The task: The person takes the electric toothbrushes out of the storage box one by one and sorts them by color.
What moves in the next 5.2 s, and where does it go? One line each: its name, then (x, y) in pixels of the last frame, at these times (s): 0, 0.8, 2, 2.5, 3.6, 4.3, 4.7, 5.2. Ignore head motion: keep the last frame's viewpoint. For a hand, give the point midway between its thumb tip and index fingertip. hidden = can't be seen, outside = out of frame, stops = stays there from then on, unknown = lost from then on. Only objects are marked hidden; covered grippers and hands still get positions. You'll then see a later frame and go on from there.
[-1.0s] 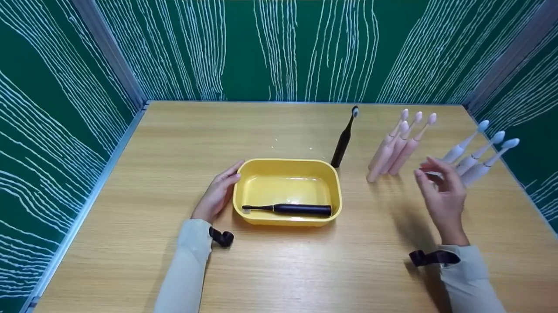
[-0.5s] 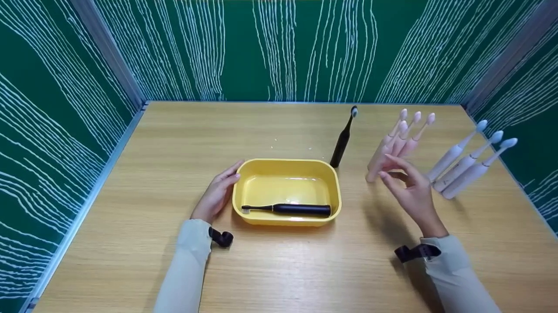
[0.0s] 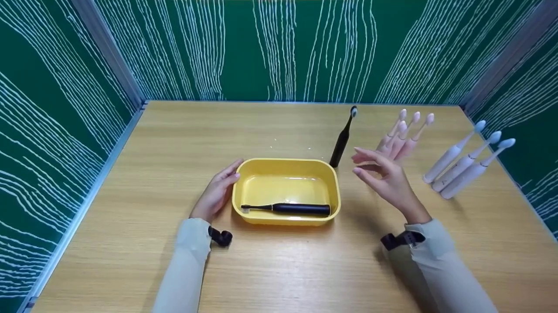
right hand: (367, 159) (327, 167) (303, 191) (298, 201) (304, 209) (304, 205) stops

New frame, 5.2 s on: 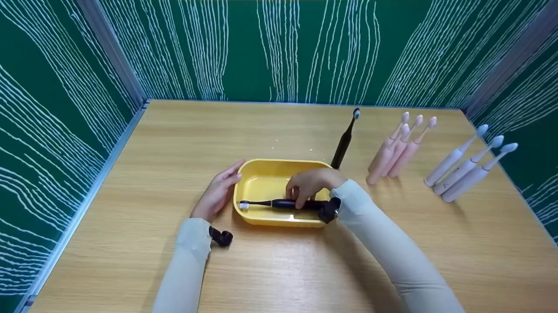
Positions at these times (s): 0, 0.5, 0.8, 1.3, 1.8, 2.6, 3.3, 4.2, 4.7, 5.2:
black electric toothbrush: (286, 203) (288, 197) (289, 193) (293, 185) (298, 173) (330, 148) (357, 143) (348, 151) (345, 153) hidden
right hand: (305, 203) (308, 198) (308, 194) (313, 188) (318, 177) (343, 155) (364, 150) (356, 156) (354, 159) unknown

